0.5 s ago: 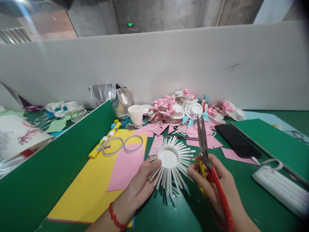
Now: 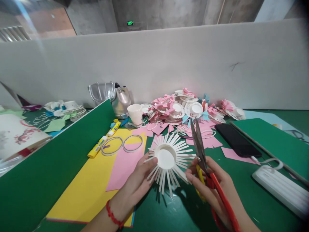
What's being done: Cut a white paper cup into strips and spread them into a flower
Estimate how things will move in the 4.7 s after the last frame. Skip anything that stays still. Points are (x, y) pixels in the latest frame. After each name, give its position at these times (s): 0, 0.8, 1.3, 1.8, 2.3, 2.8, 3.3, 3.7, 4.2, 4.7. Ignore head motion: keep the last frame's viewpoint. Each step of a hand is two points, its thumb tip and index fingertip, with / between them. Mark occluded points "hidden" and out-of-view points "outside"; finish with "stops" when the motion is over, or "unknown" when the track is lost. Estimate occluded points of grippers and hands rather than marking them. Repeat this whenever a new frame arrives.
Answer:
white paper cup cut into strips: (166, 159) (169, 162) (163, 170) (164, 176) (165, 175) (167, 175) (168, 174) (172, 177) (163, 177) (164, 178)
red and yellow handled scissors: (207, 171) (209, 170) (213, 163) (215, 170) (216, 168) (215, 168) (210, 168) (204, 173) (215, 168) (213, 171)
left hand: (164, 180)/(163, 161) (164, 162)/(164, 157) (156, 161)/(153, 156) (160, 169)/(160, 157) (159, 169)/(158, 159) (162, 170)/(163, 159) (164, 169)/(161, 155) (167, 168)/(160, 157) (157, 165)/(153, 157) (159, 167)/(154, 158)
right hand: (185, 171)/(191, 168) (186, 174)/(193, 166) (193, 164)/(200, 159) (191, 177)/(197, 165) (193, 172)/(198, 162) (192, 172)/(196, 159) (189, 175)/(193, 165) (183, 176)/(192, 163) (195, 168)/(199, 164) (191, 175)/(195, 165)

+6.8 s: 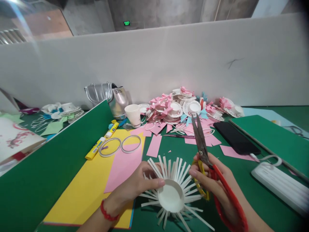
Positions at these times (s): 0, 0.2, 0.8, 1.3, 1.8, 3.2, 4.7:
white paper cup cut into strips: (171, 195) (171, 186) (167, 158) (169, 155) (172, 158) (154, 149) (155, 150)
red and yellow handled scissors: (209, 167) (208, 163) (213, 158) (203, 165) (205, 165) (215, 184) (207, 185)
left hand: (168, 184)/(168, 184) (166, 173)/(164, 172) (160, 160)/(159, 158) (166, 165)/(167, 155) (173, 176)/(173, 164) (153, 153)/(155, 145) (156, 157)/(152, 143)
right hand: (189, 168)/(193, 164) (192, 161)/(196, 158) (194, 153)/(201, 151) (185, 164)/(192, 159) (186, 167)/(192, 161) (216, 199)/(201, 183) (205, 197)/(200, 198)

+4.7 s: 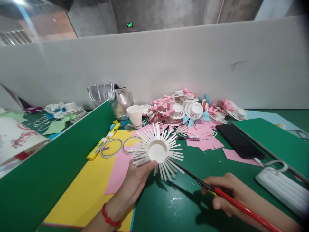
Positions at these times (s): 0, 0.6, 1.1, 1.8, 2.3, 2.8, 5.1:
white paper cup cut into strips: (157, 152) (157, 151) (158, 151) (158, 151) (158, 151) (153, 147) hidden
red and yellow handled scissors: (211, 189) (211, 189) (211, 189) (211, 189) (211, 189) (219, 181) (213, 169)
left hand: (159, 159)/(155, 145) (158, 158)/(154, 144) (159, 158)/(154, 143) (158, 159)/(154, 145) (158, 157)/(154, 144) (151, 151)/(150, 146) unknown
right hand: (210, 203)/(203, 203) (208, 202)/(206, 204) (206, 201)/(206, 204) (204, 203)/(209, 205) (203, 205)/(206, 205) (212, 198)/(202, 179) (195, 170)/(202, 163)

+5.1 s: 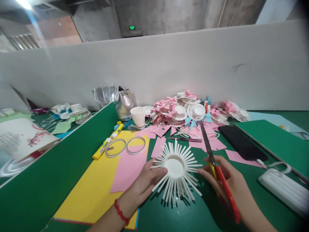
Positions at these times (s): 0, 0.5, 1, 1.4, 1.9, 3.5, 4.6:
white paper cup cut into strips: hidden (177, 172) (175, 172) (175, 172) (176, 170) hidden (176, 166)
red and yellow handled scissors: (215, 169) (215, 167) (210, 171) (209, 174) (211, 172) (214, 165) (220, 164)
right hand: (198, 170)/(205, 163) (197, 168)/(205, 163) (196, 180)/(200, 167) (195, 182)/(198, 171) (197, 178)/(199, 167) (207, 166)/(202, 162) (203, 162)/(205, 161)

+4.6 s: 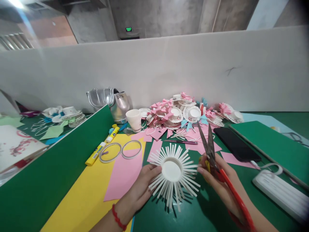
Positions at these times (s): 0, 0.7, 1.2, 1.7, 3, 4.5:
white paper cup cut into strips: (172, 171) (172, 170) (165, 162) (159, 156) (152, 152) (151, 151)
red and yellow handled scissors: (215, 168) (216, 167) (210, 171) (210, 181) hidden hidden
left hand: (165, 167)/(162, 172) (167, 172)/(165, 172) unknown
right hand: (198, 166)/(201, 165) (199, 164)/(202, 165) (197, 169)/(196, 167) (197, 183)/(198, 187) unknown

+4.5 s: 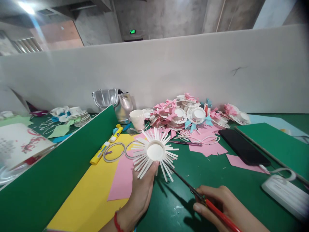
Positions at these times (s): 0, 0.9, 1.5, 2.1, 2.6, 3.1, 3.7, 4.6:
white paper cup cut into strips: (155, 151) (154, 151) (157, 153) (158, 155) (160, 158) (165, 164) (180, 185) (179, 182)
red and yellow handled scissors: hidden hidden hidden (214, 186) (211, 175) (207, 176) (217, 174) (217, 174)
left hand: (158, 158)/(148, 143) (158, 158)/(149, 147) (156, 159)/(155, 150) (154, 160)/(153, 157) (154, 161)/(149, 161) (157, 165)/(156, 162) (169, 177)/(169, 170) (170, 177)/(165, 166)

